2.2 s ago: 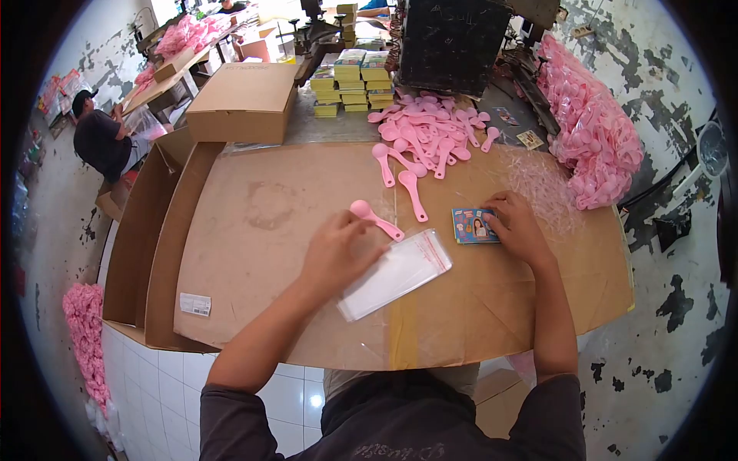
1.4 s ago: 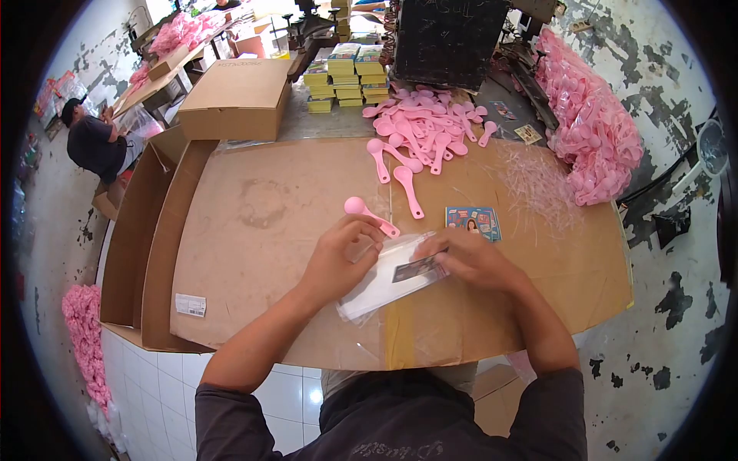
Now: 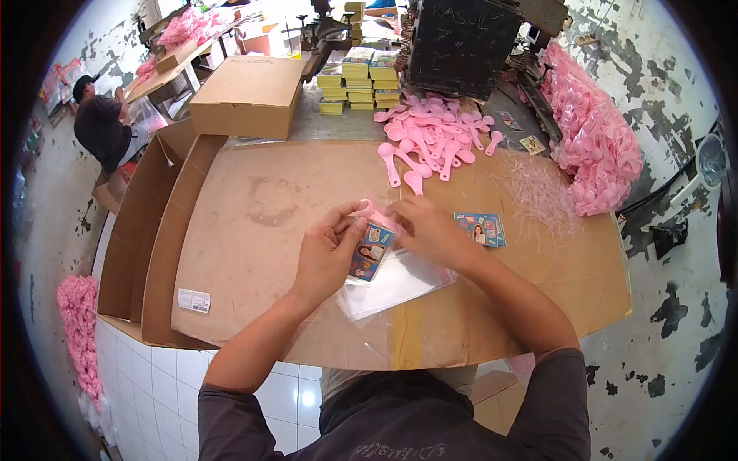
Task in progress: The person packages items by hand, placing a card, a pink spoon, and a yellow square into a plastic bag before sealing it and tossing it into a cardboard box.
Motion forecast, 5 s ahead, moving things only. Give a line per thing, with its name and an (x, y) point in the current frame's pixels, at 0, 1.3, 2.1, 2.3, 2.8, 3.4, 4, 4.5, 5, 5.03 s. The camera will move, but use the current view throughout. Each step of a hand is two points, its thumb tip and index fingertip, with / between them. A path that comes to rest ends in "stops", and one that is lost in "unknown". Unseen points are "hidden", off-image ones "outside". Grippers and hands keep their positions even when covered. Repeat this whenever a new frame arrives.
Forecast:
blue picture card with yellow back: (370, 254) (392, 289) (401, 279) (394, 287) (395, 290) (394, 271) (399, 279) (409, 273) stops
pink plastic spoon: (378, 217) (385, 283) hidden hidden hidden hidden (400, 306) (410, 302) stops
clear plastic bag: (367, 260) (383, 288) (393, 285) (388, 292) (390, 291) (394, 274) (399, 282) (409, 275) stops
left hand: (366, 224)/(366, 207) (394, 252)/(406, 247) (400, 255)/(406, 225) (393, 254)/(392, 223) (399, 266)/(396, 224) (387, 241)/(396, 238) (391, 247)/(397, 246) (390, 252)/(397, 243) stops
right hand: (394, 233)/(393, 217) (414, 249)/(390, 232) (420, 235)/(418, 221) (408, 237)/(410, 221) (431, 209)/(441, 202) (572, 219)/(570, 194) (416, 256)/(410, 247) (429, 248)/(422, 242) stops

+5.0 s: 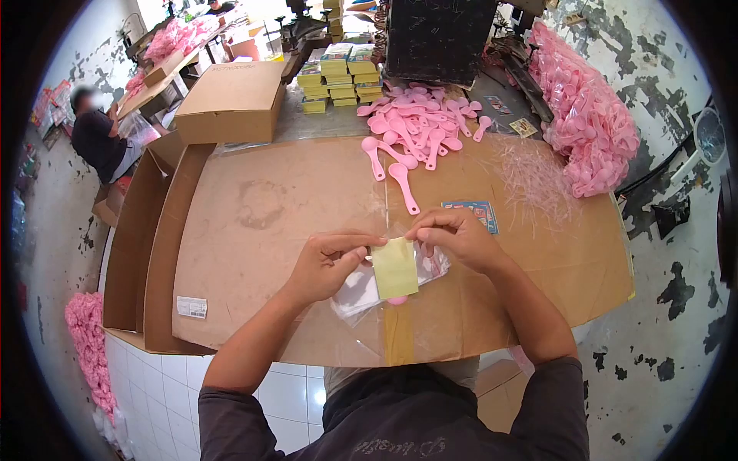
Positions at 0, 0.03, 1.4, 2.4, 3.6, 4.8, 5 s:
blue picture card with yellow back: (395, 269) (395, 269) (153, 214) hidden hidden hidden hidden
clear plastic bag: (395, 271) (395, 271) (152, 213) hidden hidden hidden hidden
blue picture card with yellow back: (473, 214) (473, 214) (463, 219) (425, 238) (366, 263) (372, 258) (373, 256)
pink plastic spoon: (404, 187) (404, 187) (404, 187) (404, 187) (417, 215) (389, 245) (373, 243)
clear plastic bag: hidden hidden (383, 274) (382, 252) (367, 268) (385, 247) (381, 252)
left hand: (371, 253)/(381, 243) (371, 252)/(381, 242) (334, 212)/(329, 191) (388, 252)/(382, 220) (375, 246)/(376, 221) (388, 274)/(393, 232) (388, 259)/(390, 227)
right hand: (419, 243)/(411, 237) (417, 243)/(410, 237) (479, 220)/(479, 201) (445, 232)/(441, 210) (430, 210)/(423, 206) (411, 235)/(408, 224) (404, 236)/(401, 225)

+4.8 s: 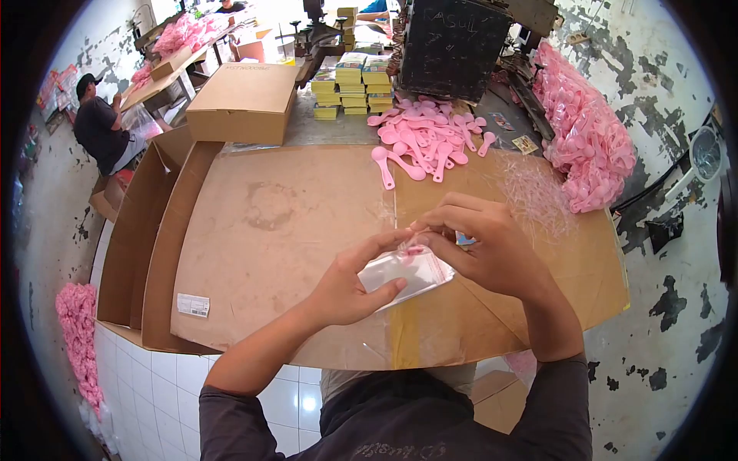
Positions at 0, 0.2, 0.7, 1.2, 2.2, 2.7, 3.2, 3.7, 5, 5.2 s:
blue picture card with yellow back: (396, 259) (399, 258) (393, 296) (390, 300) (389, 292) (398, 284) (408, 273) (405, 276) (408, 275) (405, 266)
pink plastic spoon: (411, 249) (395, 246) (380, 323) (376, 327) (379, 319) (397, 312) (410, 297) (405, 301) (407, 304) (409, 295)
clear plastic bag: (404, 251) (399, 255) (388, 299) (386, 302) (386, 294) (397, 285) (408, 274) (405, 277) (407, 277) (405, 269)
left hand: (404, 277)/(409, 238) (404, 263)/(406, 233) (392, 266)/(391, 227) (397, 272)/(398, 235) (392, 266)/(392, 237) (395, 253)/(395, 242) (392, 252)/(396, 241) (380, 258)/(391, 246) (388, 258)/(390, 250) (391, 254)/(390, 234)
right hand: (430, 240)/(428, 230) (424, 241)/(421, 231) (408, 241)/(409, 228) (425, 217)/(428, 208) (559, 192)/(557, 172) (421, 275)/(418, 248) (422, 252)/(415, 243) (425, 249)/(418, 242) (421, 264)/(413, 245) (417, 271)/(414, 258)

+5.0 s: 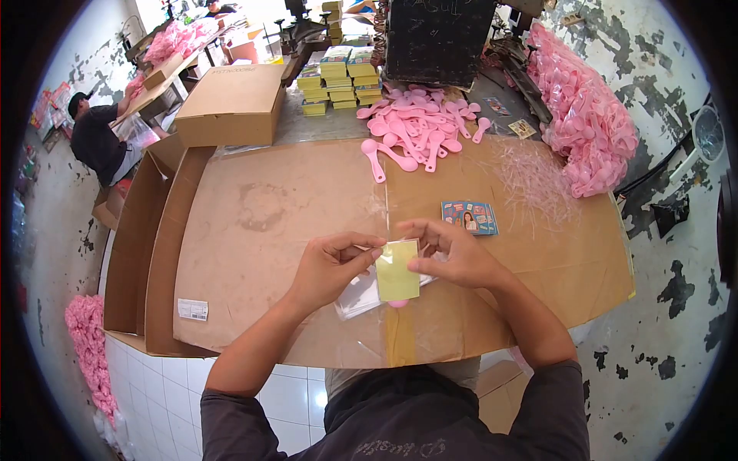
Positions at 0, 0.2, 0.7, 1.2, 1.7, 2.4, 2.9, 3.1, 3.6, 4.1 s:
blue picture card with yellow back: (398, 271) (394, 262) (382, 236) hidden hidden hidden hidden hidden hidden hidden
pink plastic spoon: (398, 302) (399, 292) (384, 275) hidden hidden hidden hidden hidden hidden hidden
clear plastic bag: (398, 273) (394, 265) (381, 242) hidden hidden hidden hidden hidden hidden hidden
blue picture card with yellow back: (469, 218) (469, 218) (469, 218) (463, 218) (465, 211) (424, 272) (418, 278) (416, 268) (425, 231) (420, 239)
clear plastic bag: hidden hidden hidden (385, 275) (392, 272) (385, 269) (376, 260) (368, 244) (373, 255) (379, 262)
left hand: (376, 254)/(380, 245) (379, 250)/(377, 229) (359, 242)/(360, 227) (298, 199)/(304, 187) (375, 255)/(373, 245) (378, 250)/(375, 243) (355, 235)/(355, 236) (354, 237)/(361, 222) (378, 246)/(383, 234) (387, 252)/(390, 252)
right hand: (411, 260)/(403, 240) (408, 266)/(405, 252) (420, 235)/(414, 213) (475, 207)/(475, 188) (477, 202)/(476, 194) (435, 260)/(432, 253) (428, 267)/(415, 255) (428, 267)/(420, 255) (438, 229)/(438, 214) (439, 235)/(438, 223)

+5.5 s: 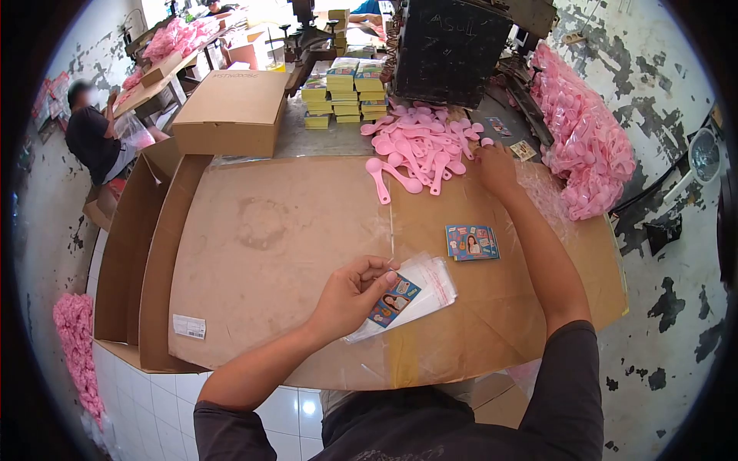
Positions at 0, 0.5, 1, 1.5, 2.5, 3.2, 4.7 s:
blue picture card with yellow back: (393, 300) (396, 305) (395, 310) (395, 311) (396, 306) (398, 316) (414, 317)
clear plastic bag: (389, 302) (392, 306) (390, 311) (390, 315) (393, 310) (393, 317) (413, 317)
pink plastic spoon: hidden hidden hidden hidden (439, 244) (416, 285) hidden
bunch of pink spoons: (420, 150) (410, 162) (398, 170) (389, 205) stops
left hand: (392, 276)/(396, 270) (397, 284)/(402, 277) (397, 284)/(400, 277) (398, 286)/(402, 280) (397, 282)/(403, 272) (401, 284)/(411, 280) (399, 286)/(407, 264)
right hand: (481, 160)/(476, 155) (446, 179)/(435, 177) (426, 163)/(423, 143) (428, 230)/(414, 208) (435, 238)/(431, 200) (434, 263)/(420, 249) (445, 264)/(441, 247)

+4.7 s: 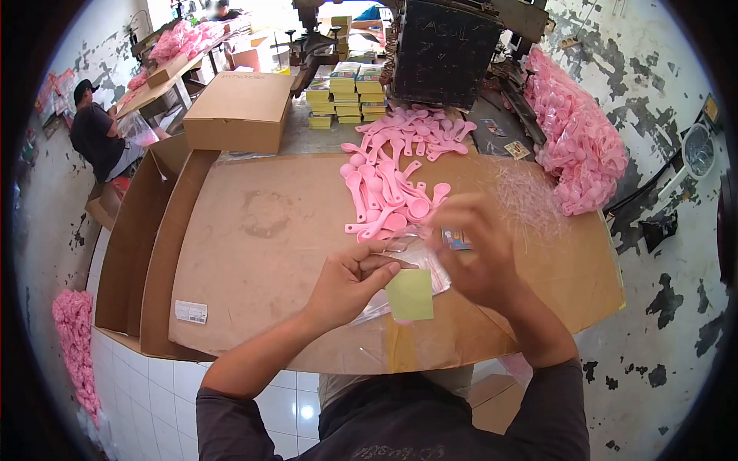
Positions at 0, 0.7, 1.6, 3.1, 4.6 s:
blue picture card with yellow back: (409, 294) (399, 298) (406, 288) (415, 284) (182, 224)
clear plastic bag: (408, 294) (396, 299) (406, 291) (414, 286) (180, 220)
pink plastic spoon: hidden (377, 319) (399, 313) (406, 314) (171, 200)
left hand: (395, 263)/(402, 244) (399, 279)/(402, 248) (393, 258)/(398, 244) (391, 266)/(397, 257) (392, 266)/(387, 252)
right hand: (436, 236)/(431, 218) (435, 229)/(437, 221) (423, 271)/(415, 255) (433, 259)/(423, 254) (485, 229)/(486, 219)

